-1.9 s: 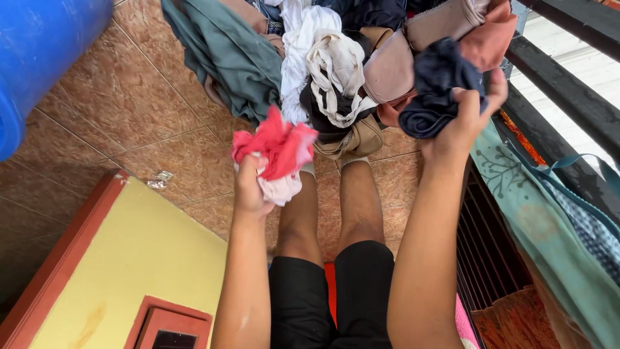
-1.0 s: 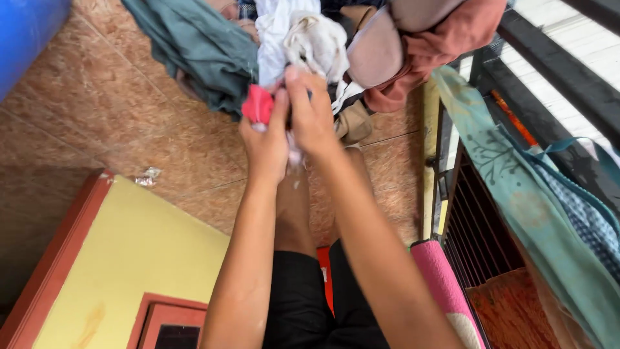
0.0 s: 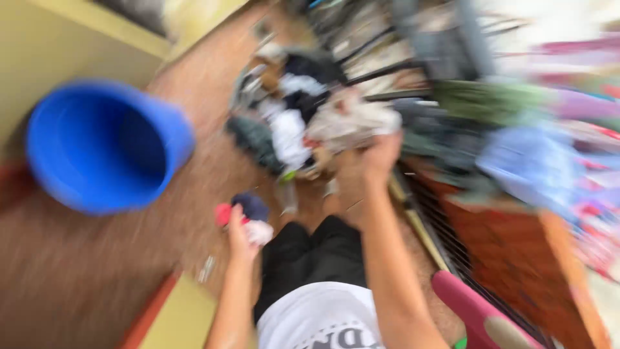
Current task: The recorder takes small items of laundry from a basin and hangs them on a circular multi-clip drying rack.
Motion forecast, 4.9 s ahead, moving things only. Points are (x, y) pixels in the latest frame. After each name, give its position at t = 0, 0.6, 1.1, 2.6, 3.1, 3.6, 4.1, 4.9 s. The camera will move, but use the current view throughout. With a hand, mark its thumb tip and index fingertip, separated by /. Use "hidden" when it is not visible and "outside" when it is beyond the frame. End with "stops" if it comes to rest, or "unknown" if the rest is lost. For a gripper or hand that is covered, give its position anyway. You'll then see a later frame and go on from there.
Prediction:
navy blue underwear: (250, 206) (276, 237) outside outside outside outside outside outside
red underwear: (226, 214) (263, 267) outside (569, 337) (548, 344) (544, 347) outside (470, 263)
pale pink underwear: (258, 232) (256, 246) (438, 346) (425, 253) (425, 324) outside (491, 284) (466, 233)
off-white garment: (351, 121) (466, 222) (470, 193) stops
left hand: (235, 208)/(243, 205) (262, 231)/(276, 229) outside (490, 287)/(473, 259) outside outside outside outside
right hand: (380, 133)/(388, 119) (552, 217)/(570, 201) outside outside outside outside outside outside

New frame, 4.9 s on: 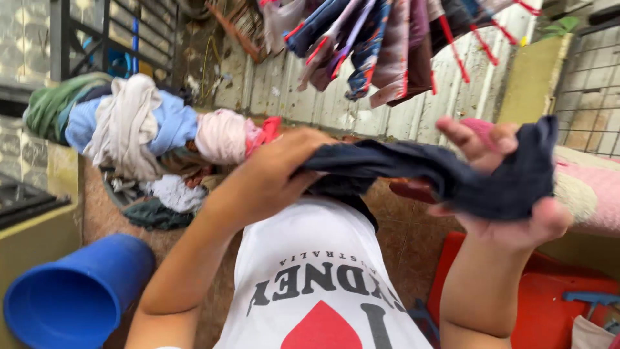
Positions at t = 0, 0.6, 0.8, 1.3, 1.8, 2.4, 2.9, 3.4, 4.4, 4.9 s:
navy blue underwear: (436, 173) (438, 71) (456, 88) (414, 105) (450, 125) (495, 100) (470, 126) (438, 83) (432, 77) (432, 80)
left hand: (325, 179)/(338, 151) (556, 0)/(524, 60) (602, 67)/(600, 58) (495, 77)/(500, 62) (559, 54)/(542, 37) (559, 90)/(545, 102) (532, 80)/(527, 92) (480, 44)/(470, 47) (489, 28)/(485, 27) (469, 73)/(482, 54)
right hand: (573, 186)/(490, 160) outside/(599, 48) (528, 129)/(521, 101) (581, 86)/(561, 90) (581, 74)/(556, 78) (617, 79)/(618, 48) (546, 97)/(527, 94) (489, 79)/(489, 72) (467, 78)/(472, 72) (467, 91)/(468, 88)

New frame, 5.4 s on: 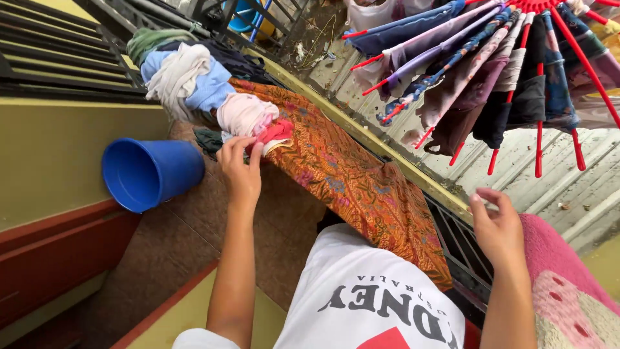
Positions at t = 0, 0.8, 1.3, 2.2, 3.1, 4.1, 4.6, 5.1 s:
red underwear: (274, 134) (452, 183) outside outside outside outside outside outside
left hand: (257, 144)/(248, 139) (396, 157)/(433, 115) outside outside outside outside outside outside
right hand: (474, 198)/(478, 192) (541, 180)/(475, 175) outside outside outside outside outside outside

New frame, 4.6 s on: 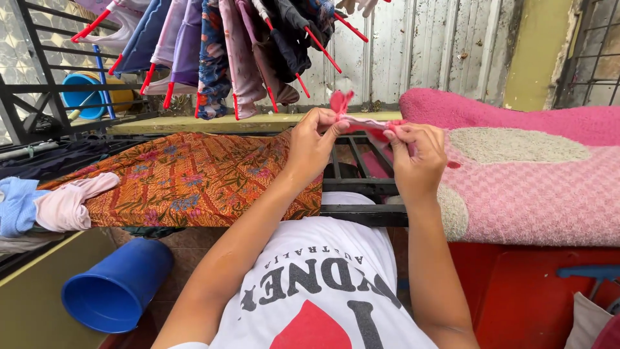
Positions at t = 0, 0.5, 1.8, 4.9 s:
left hand: (347, 123)/(337, 123) (348, 125)/(340, 119) (353, 110)/(350, 111) unknown
right hand: (384, 135)/(394, 135) (375, 120)/(356, 123) (393, 122)/(393, 124) (344, 125)/(345, 119)

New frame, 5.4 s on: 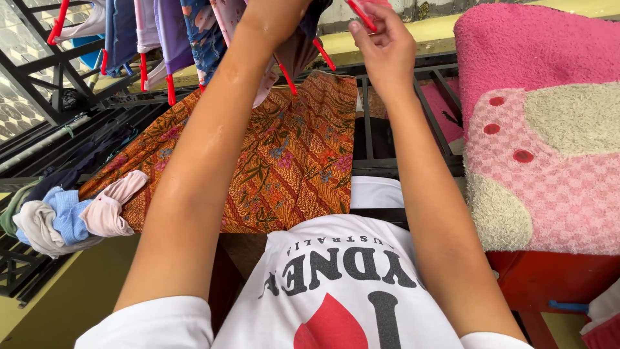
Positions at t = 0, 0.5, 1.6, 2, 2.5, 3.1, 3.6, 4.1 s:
red underwear: (373, 6) outside stops
pale pink underwear: (110, 207) (110, 207) (30, 333) (100, 259) outside hidden outside outside
right hand: (355, 27)/(362, 8) (361, 51)/(386, 19) (36, 338)/(51, 305) (128, 308)/(103, 295) unknown

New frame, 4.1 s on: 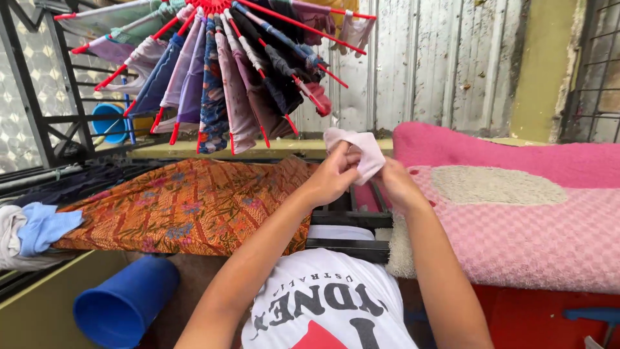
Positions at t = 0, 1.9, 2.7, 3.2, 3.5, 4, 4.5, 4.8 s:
pale pink underwear: (356, 153) hidden (340, 13) (435, 24) (333, 81) (384, 98) (423, 116) (384, 55)
right hand: (379, 154)/(359, 157) outside (434, 53)/(419, 44) outside (500, 32)/(468, 61) (430, 119)/(430, 99) (447, 112)/(448, 106) (408, 71)/(406, 64)

